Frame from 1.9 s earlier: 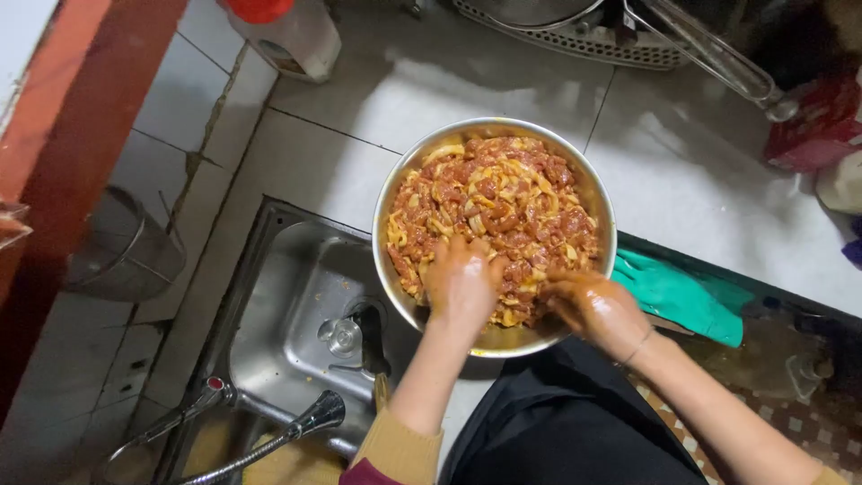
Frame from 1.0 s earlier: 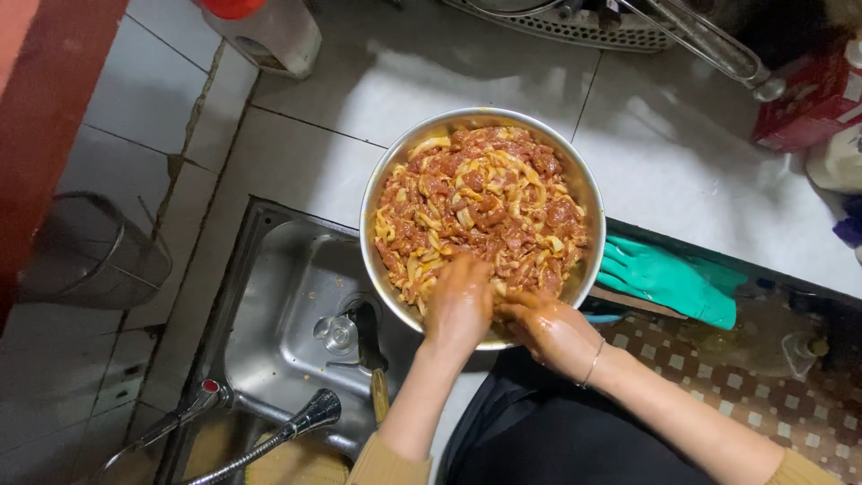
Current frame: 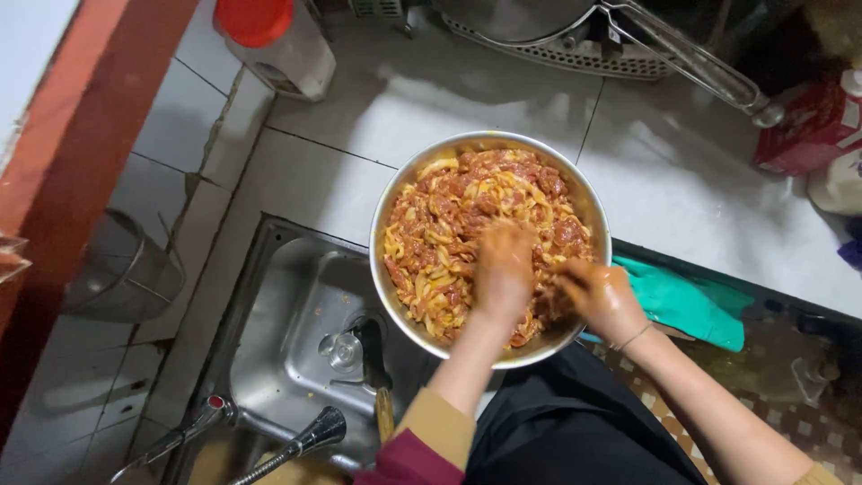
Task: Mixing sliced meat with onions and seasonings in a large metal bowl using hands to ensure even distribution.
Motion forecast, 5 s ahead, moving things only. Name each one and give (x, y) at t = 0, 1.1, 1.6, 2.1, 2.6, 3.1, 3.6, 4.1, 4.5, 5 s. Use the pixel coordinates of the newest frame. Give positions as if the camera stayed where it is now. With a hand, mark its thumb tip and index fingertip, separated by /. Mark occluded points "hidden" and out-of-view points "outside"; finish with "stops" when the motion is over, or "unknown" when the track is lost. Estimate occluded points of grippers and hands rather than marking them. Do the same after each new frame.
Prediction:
left hand: (525, 245)/(534, 237) (474, 280)/(476, 274) (353, 312)/(346, 289) (464, 294)/(462, 303) (485, 222)/(489, 219) (512, 316)/(506, 307) (481, 233)/(481, 224) (471, 274)/(471, 273) (466, 274)/(466, 269) (447, 241)/(444, 243)
right hand: (556, 281)/(550, 271) (495, 316)/(494, 295) (524, 269)/(520, 261) (532, 312)/(514, 293) (548, 280)/(540, 271) (543, 232)/(519, 212) (532, 287)/(519, 268) (539, 280)/(530, 258) (540, 279)/(530, 258) (532, 271)/(527, 257)

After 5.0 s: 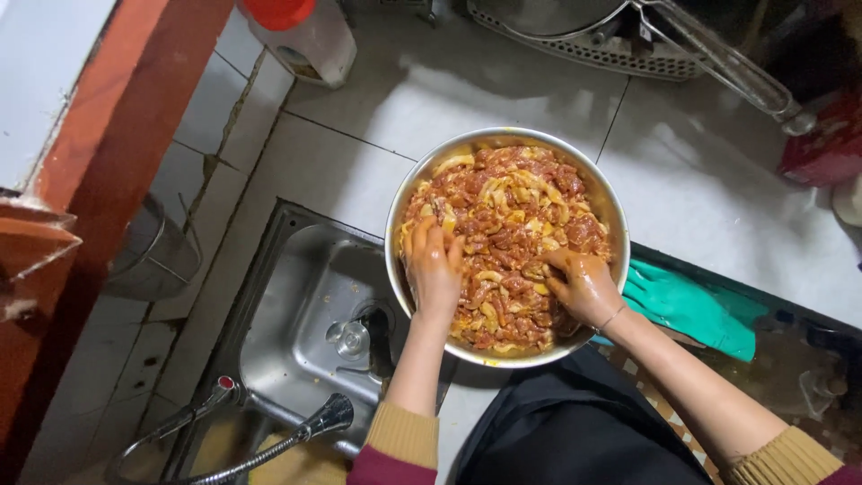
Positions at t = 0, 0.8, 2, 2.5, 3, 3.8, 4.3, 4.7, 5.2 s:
left hand: (458, 240)/(455, 243) (442, 262)/(453, 246) (439, 248)/(427, 227) (441, 218)/(449, 214) (451, 210)/(452, 207) (469, 258)/(466, 256) (483, 301)/(482, 299) (496, 292)/(499, 296) (500, 287)/(499, 286)
right hand: (541, 274)/(537, 260) (545, 252)/(549, 245) (540, 257)/(539, 248) (529, 291)/(519, 275) (514, 244)/(518, 241) (481, 275)/(482, 275) (504, 281)/(505, 272) (501, 296)/(502, 288) (503, 300)/(505, 294)

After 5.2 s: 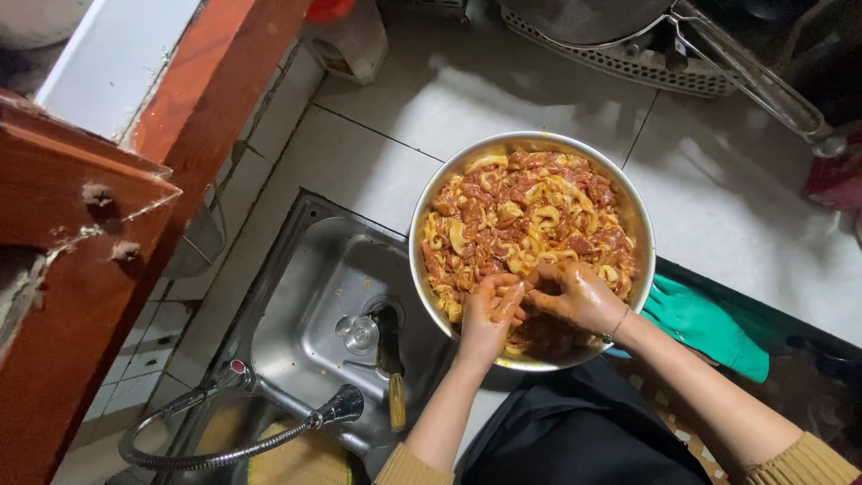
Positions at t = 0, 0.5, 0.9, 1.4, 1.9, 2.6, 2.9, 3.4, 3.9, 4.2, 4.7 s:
seasoned sliced meat and onion mixture: (527, 248) (527, 248) (527, 248) (527, 248) (527, 248) (532, 242) (539, 253) (546, 234) (537, 249) stops
left hand: (522, 286)/(519, 285) (524, 296)/(520, 293) (524, 294)/(520, 288) (414, 260)/(410, 250) (394, 283)/(392, 295) (489, 234)/(463, 205) (523, 238)/(508, 195) (512, 154)/(526, 166) (496, 199)/(488, 186) (463, 243)/(447, 217) (485, 280)/(472, 246)
right hand: (525, 299)/(527, 293) (523, 294)/(524, 287) (528, 294)/(536, 290) (552, 275)/(553, 269) (560, 261)/(557, 258) (507, 212)/(497, 185) (501, 279)/(504, 208) (564, 205)/(558, 152) (572, 239)/(544, 193) (594, 241)/(586, 204) (557, 291)/(552, 239)

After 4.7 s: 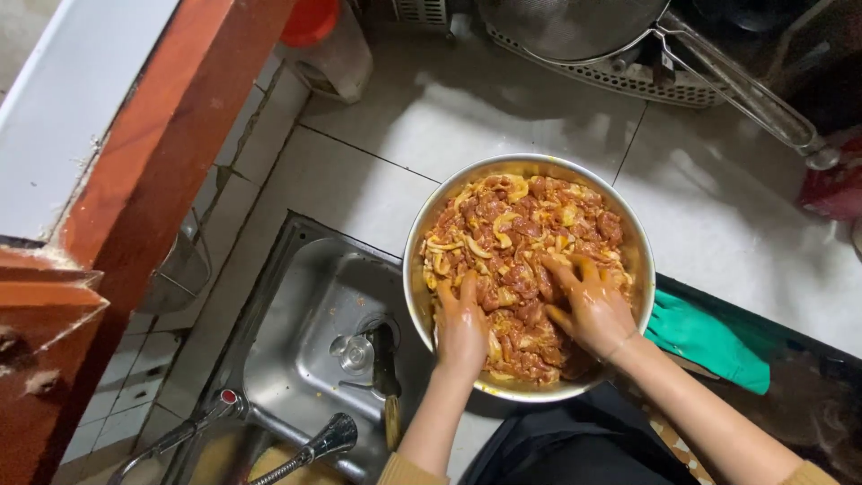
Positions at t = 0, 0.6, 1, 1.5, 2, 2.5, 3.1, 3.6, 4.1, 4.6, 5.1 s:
left hand: (476, 305)/(461, 269) (476, 299)/(476, 273) (505, 264)/(506, 260) (503, 270)/(504, 270) (409, 271)/(412, 280) (372, 315)/(375, 292) (450, 253)/(454, 248) (457, 275)/(465, 271) (456, 274)/(462, 270) (453, 271)/(459, 271) (466, 276)/(468, 277)
right hand: (550, 312)/(543, 259) (591, 290)/(579, 270) (573, 321)/(561, 294) (570, 320)/(559, 291) (571, 322)/(559, 291) (535, 301)/(543, 249) (528, 327)/(520, 280) stops

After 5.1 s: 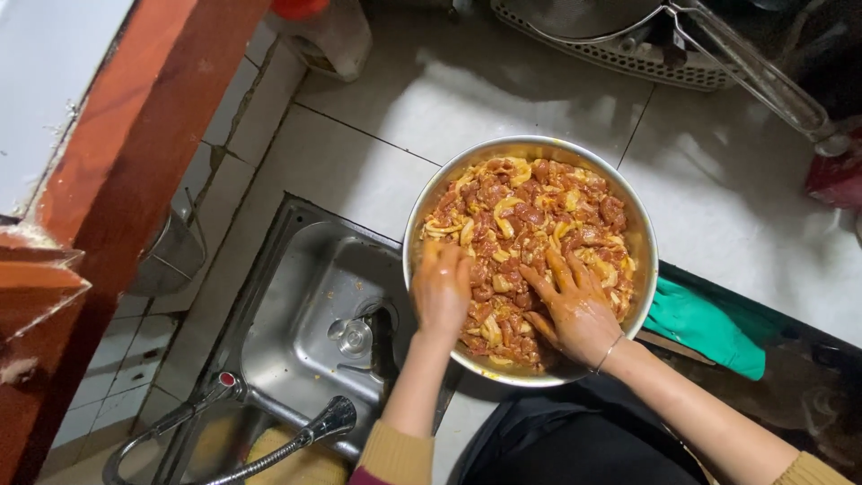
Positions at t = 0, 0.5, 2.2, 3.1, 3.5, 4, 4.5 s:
left hand: (467, 262)/(468, 263) (475, 251)/(479, 253) (389, 329)/(387, 314) (442, 304)/(428, 270) (474, 287)/(429, 256) (466, 265)/(433, 264) (483, 246)/(486, 268)
right hand: (532, 313)/(521, 266) (533, 312)/(521, 266) (530, 313)/(519, 268) (539, 289)/(533, 258) (586, 278)/(595, 244) (561, 267)/(591, 246) (536, 233)/(537, 247)

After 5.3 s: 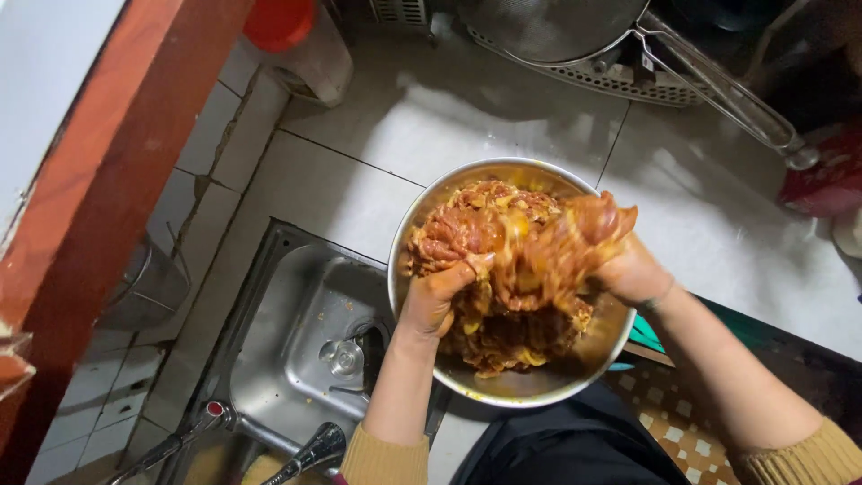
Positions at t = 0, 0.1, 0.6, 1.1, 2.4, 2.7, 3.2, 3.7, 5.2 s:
seasoned sliced meat and onion mixture: (509, 263) (505, 268) (507, 277) (505, 276) (511, 280) (508, 273) (511, 281) stops
left hand: (487, 264)/(477, 247) (484, 269)/(473, 251) (559, 349)/(545, 309) (484, 335)/(483, 326) (463, 357)/(476, 329) (478, 362)/(483, 345) (496, 361)/(495, 330) (466, 277)/(472, 271) (496, 283)/(490, 267)
right hand: (545, 300)/(530, 278) (548, 300)/(527, 284) (577, 332)/(577, 312) (540, 329)/(524, 303) (571, 373)/(556, 338) (524, 356)/(518, 336) (547, 269)/(543, 242) (528, 322)/(531, 271) (515, 298)/(504, 285)

